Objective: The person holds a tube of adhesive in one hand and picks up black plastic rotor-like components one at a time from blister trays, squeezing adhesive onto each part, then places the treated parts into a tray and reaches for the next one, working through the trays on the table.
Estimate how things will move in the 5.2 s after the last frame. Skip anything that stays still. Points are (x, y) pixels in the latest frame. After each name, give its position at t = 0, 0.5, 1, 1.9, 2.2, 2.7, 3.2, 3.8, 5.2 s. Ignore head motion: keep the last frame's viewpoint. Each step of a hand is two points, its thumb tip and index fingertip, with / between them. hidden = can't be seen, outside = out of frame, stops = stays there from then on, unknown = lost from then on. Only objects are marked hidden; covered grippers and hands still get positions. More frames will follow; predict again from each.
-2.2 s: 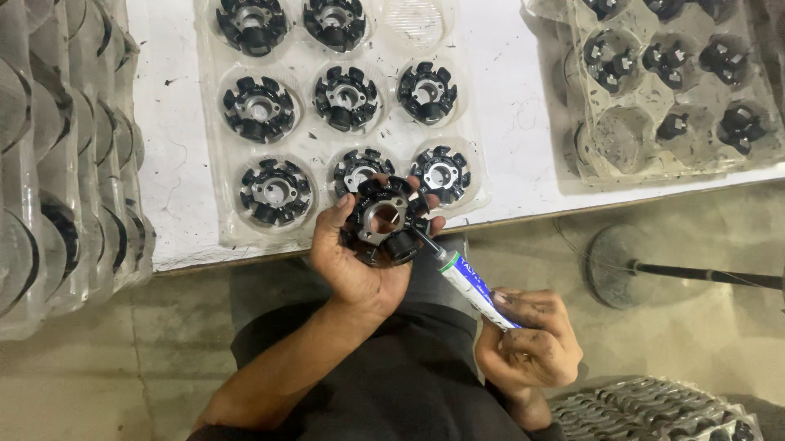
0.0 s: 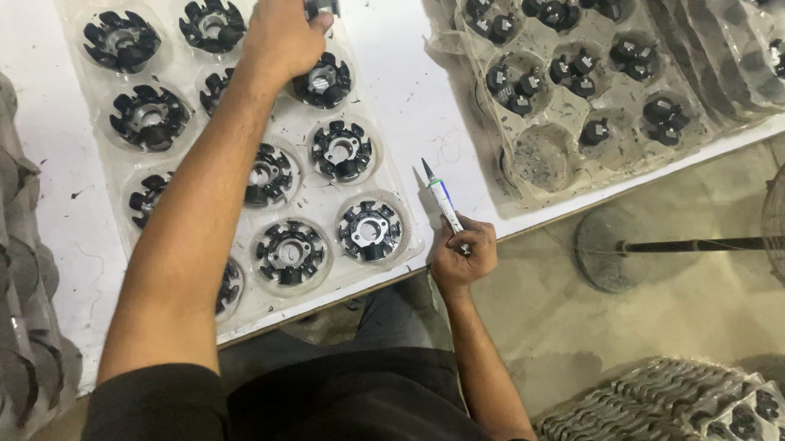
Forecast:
blue and white adhesive tube: (446, 209) (460, 249) (433, 316) (425, 362) (427, 361) (421, 359) (413, 356) (410, 350) (453, 205)
black rotor with metal hub: (318, 7) (367, 240) (325, 267) (335, 305) (345, 302) (333, 294) (310, 292) (316, 294) (281, 13)
left hand: (338, 6)/outside (381, 278)/(335, 182) (272, 271)/(324, 225) (330, 325)/(352, 276) (336, 325)/(359, 279) (321, 314)/(348, 268) (257, 298)/(293, 248) (261, 285)/(306, 250) outside
right hand: (446, 218)/(456, 241) (459, 263)/(482, 287) (444, 330)/(473, 347) (447, 366)/(469, 407) (445, 375)/(467, 410) (440, 380)/(461, 410) (433, 369)/(458, 412) (432, 367)/(455, 404) (453, 216)/(466, 241)

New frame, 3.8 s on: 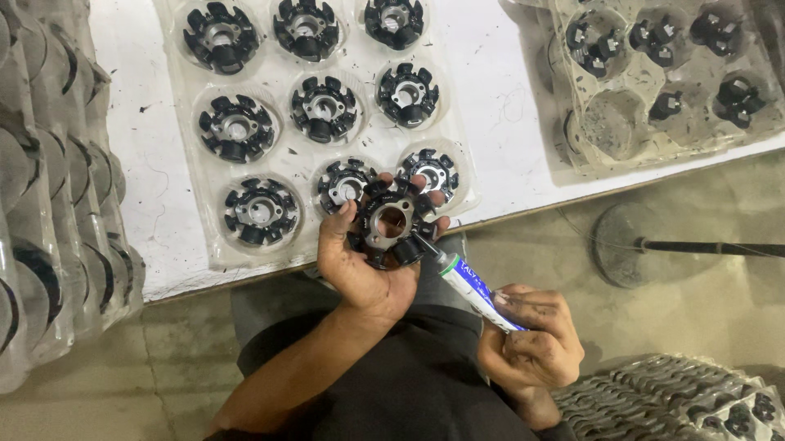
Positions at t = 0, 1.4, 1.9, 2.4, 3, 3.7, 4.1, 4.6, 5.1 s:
blue and white adhesive tube: (473, 289) (513, 163) (505, 166) (510, 169) (498, 260) (448, 316) (447, 297) stops
black rotor with metal hub: (392, 222) outside stops
black rotor with metal hub: hidden hidden hidden hidden (330, 123) (368, 276) (365, 237) (371, 230) (362, 224)
left hand: (345, 204)/(389, 177) outside unknown
right hand: (493, 307)/(518, 340) (511, 174)/(521, 200) (501, 173)/(514, 198) (507, 180)/(517, 203) (506, 277)/(532, 302) (475, 322)/(498, 365) (471, 307)/(499, 351) (466, 306)/(495, 347) (467, 303)/(497, 344)

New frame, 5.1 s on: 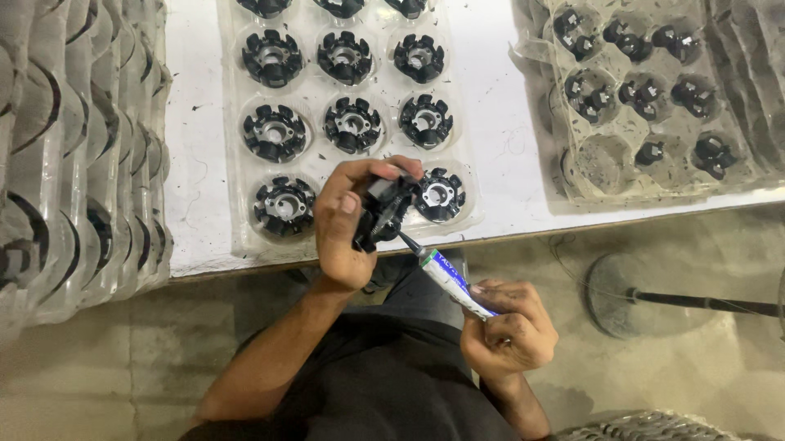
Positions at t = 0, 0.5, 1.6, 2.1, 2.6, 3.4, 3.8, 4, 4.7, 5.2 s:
blue and white adhesive tube: (453, 283) (460, 284) (503, 215) (505, 189) (511, 190) (631, 44) outside outside outside outside
black rotor with metal hub: (385, 211) (387, 217) (342, 174) outside outside outside stops
left hand: (351, 198)/(393, 171) (343, 193)/(382, 180) (291, 146)/(335, 140) outside outside outside outside outside unknown
right hand: (469, 295)/(494, 331) (477, 294)/(501, 333) (505, 224)/(528, 249) (503, 198)/(512, 223) (512, 200)/(528, 218) (640, 59)/(693, 70) outside outside outside outside

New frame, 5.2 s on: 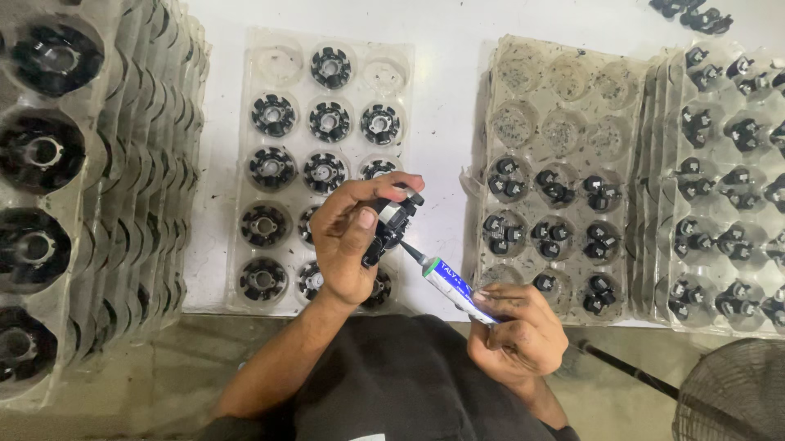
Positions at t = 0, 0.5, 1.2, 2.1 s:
blue and white adhesive tube: (456, 289) (462, 277) (459, 277) (475, 276)
black rotor with metal hub: (389, 224) (372, 216) (381, 216) (384, 67)
left hand: (369, 212)/(396, 197) (326, 205)/(363, 177) (338, 195)/(376, 182) (385, 39)/(386, 31)
right hand: (477, 304)/(501, 336) (476, 287)/(502, 324) (480, 286)/(504, 323) (480, 288)/(503, 310)

